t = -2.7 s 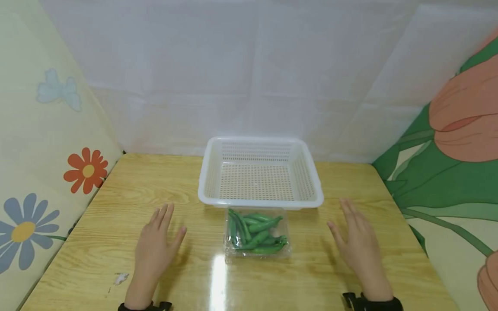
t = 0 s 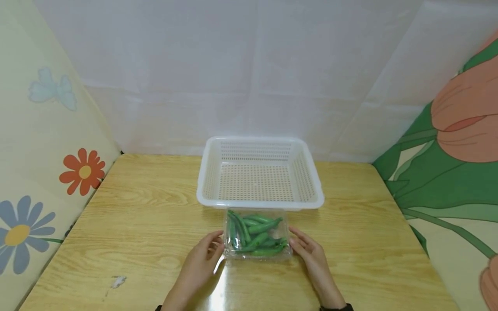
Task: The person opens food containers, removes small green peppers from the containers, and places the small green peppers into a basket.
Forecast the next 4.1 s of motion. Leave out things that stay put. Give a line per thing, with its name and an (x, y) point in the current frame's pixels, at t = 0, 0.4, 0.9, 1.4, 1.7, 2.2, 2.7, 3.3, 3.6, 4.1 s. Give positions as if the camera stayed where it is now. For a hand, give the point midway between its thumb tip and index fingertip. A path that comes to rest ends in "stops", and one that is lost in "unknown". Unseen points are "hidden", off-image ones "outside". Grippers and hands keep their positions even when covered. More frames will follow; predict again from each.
left hand: (234, 239) (239, 240) (246, 249) (245, 249) (243, 251) (247, 249) (248, 250) (245, 248) stops

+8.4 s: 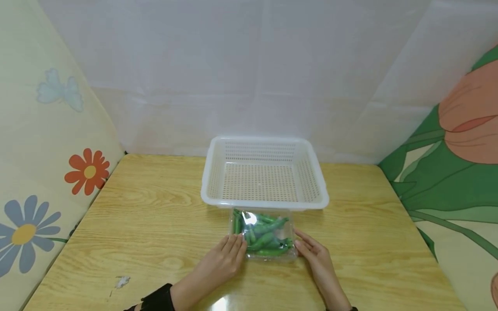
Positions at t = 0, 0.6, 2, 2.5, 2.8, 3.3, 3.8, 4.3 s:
left hand: (252, 247) (251, 248) (265, 249) (271, 248) (276, 249) (283, 250) (289, 250) (295, 251)

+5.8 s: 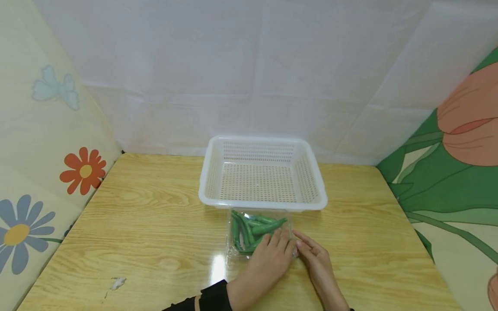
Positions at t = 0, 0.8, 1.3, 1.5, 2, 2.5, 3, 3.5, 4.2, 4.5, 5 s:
left hand: (299, 247) (304, 247) (304, 251) (306, 255) (310, 256) (310, 255) (309, 254) (308, 256) (292, 241) (283, 240) (275, 237)
right hand: (305, 237) (305, 237) (306, 238) (305, 238) (305, 238) (305, 238) (305, 237) (304, 238) (305, 244) (303, 250) (305, 251)

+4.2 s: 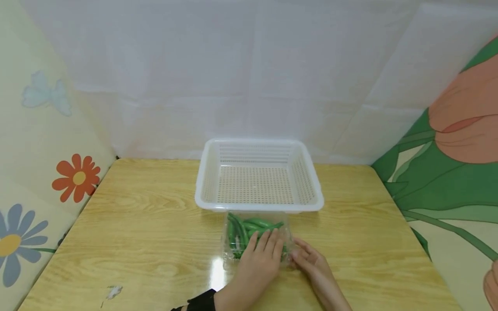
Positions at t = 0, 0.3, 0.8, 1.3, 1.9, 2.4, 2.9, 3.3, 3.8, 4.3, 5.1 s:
clear plastic clamshell container of green peppers: (258, 239) (258, 241) (261, 242) (262, 248) (262, 254) (260, 261) (256, 264) (251, 264) (249, 264) (248, 264) (245, 258)
left hand: (290, 243) (281, 242) (272, 240) (262, 233) (262, 241) (258, 245) (243, 247) (229, 247) (218, 251) (203, 254) (193, 263)
right hand: (304, 245) (301, 251) (304, 252) (306, 249) (307, 245) (310, 242) (307, 241) (303, 241) (300, 237) (301, 231) (299, 223)

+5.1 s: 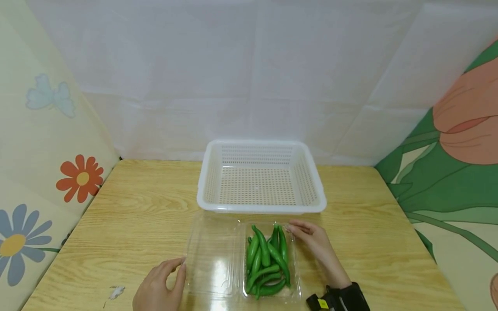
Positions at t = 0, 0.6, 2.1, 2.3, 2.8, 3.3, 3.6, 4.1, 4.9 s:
left hand: (195, 264) (197, 257) (220, 244) (241, 253) (254, 257) stops
right hand: (301, 224) (300, 219) (306, 222) (308, 222) (299, 226) (290, 226) (284, 225) (273, 228) (267, 229)

